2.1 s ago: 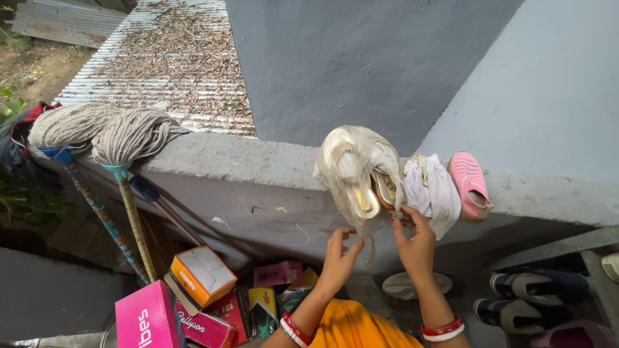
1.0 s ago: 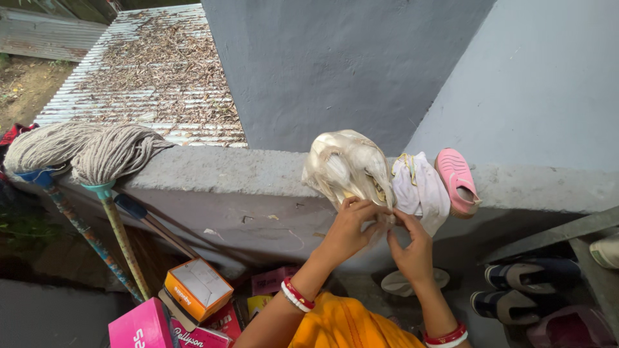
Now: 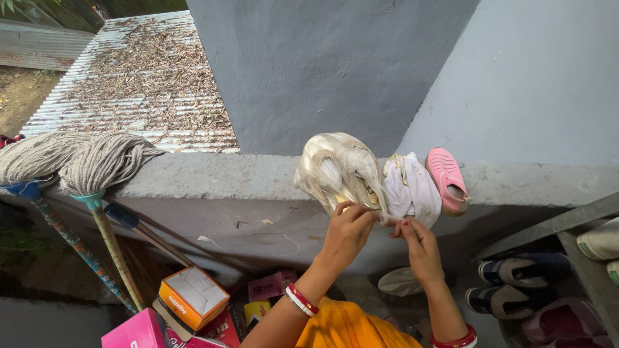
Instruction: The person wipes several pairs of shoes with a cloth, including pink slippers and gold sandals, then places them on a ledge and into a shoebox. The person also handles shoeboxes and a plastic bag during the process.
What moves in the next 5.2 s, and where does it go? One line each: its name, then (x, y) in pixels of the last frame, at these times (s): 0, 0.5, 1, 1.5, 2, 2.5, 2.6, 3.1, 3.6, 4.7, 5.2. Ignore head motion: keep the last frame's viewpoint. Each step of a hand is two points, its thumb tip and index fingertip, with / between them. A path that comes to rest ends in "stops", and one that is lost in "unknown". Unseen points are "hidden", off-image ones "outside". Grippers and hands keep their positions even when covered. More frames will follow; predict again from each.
pink Vibes shoebox lid: (133, 333) (133, 333) (133, 333) (133, 333) (133, 333) (133, 333) (133, 333) (133, 333) (133, 333) outside outside
left hand: (371, 220)/(378, 215) (377, 223)/(381, 215) (370, 218)/(366, 213) (364, 225)/(365, 221) (355, 221)/(355, 219) (353, 222)/(352, 218) (352, 228)/(353, 223) (369, 231)/(355, 226) (327, 288)/(311, 290) outside outside
right hand: (404, 221)/(393, 231) (410, 211)/(396, 220) (384, 232)/(375, 238) (386, 213)/(380, 204) (363, 209)/(361, 213) (356, 200)/(357, 194) (360, 192)/(362, 186) (367, 190)/(368, 169) (362, 256)/(365, 254) outside/(171, 334) outside/(177, 325)

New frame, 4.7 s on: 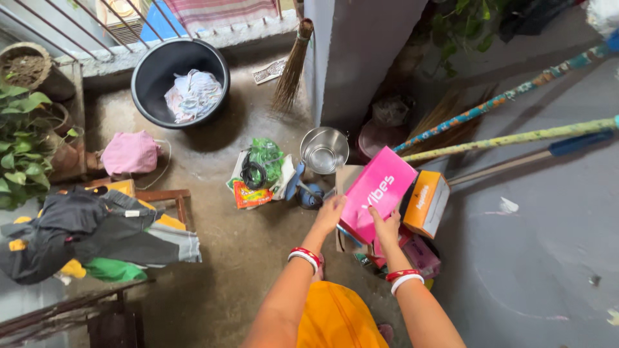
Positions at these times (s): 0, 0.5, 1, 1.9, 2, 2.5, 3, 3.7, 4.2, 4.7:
pink Vibes shoebox lid: (378, 192) (384, 195) (501, 228) outside outside outside outside outside outside hidden
blue shoebox base: (360, 215) (361, 191) (458, 194) outside outside outside outside outside outside outside
left hand: (348, 196)/(342, 191) (357, 212)/(357, 199) (419, 299)/(428, 255) outside outside outside outside outside outside outside
right hand: (370, 206)/(394, 203) (361, 207)/(403, 207) (429, 273)/(491, 243) outside outside outside outside outside outside outside

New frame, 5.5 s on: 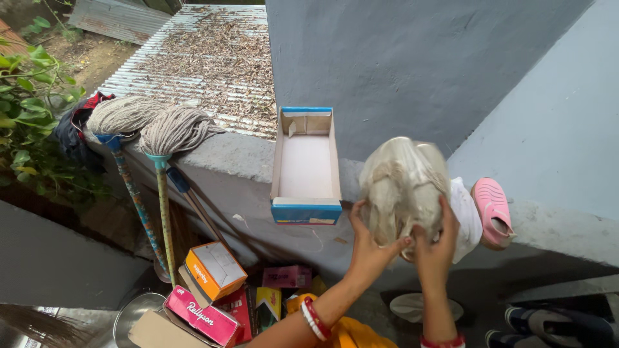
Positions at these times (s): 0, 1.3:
plastic bag with gold sandals: (404, 191) (422, 229)
left hand: (410, 241)/(362, 199) (394, 240)/(396, 223)
right hand: (415, 226)/(440, 199) (458, 269)/(470, 240)

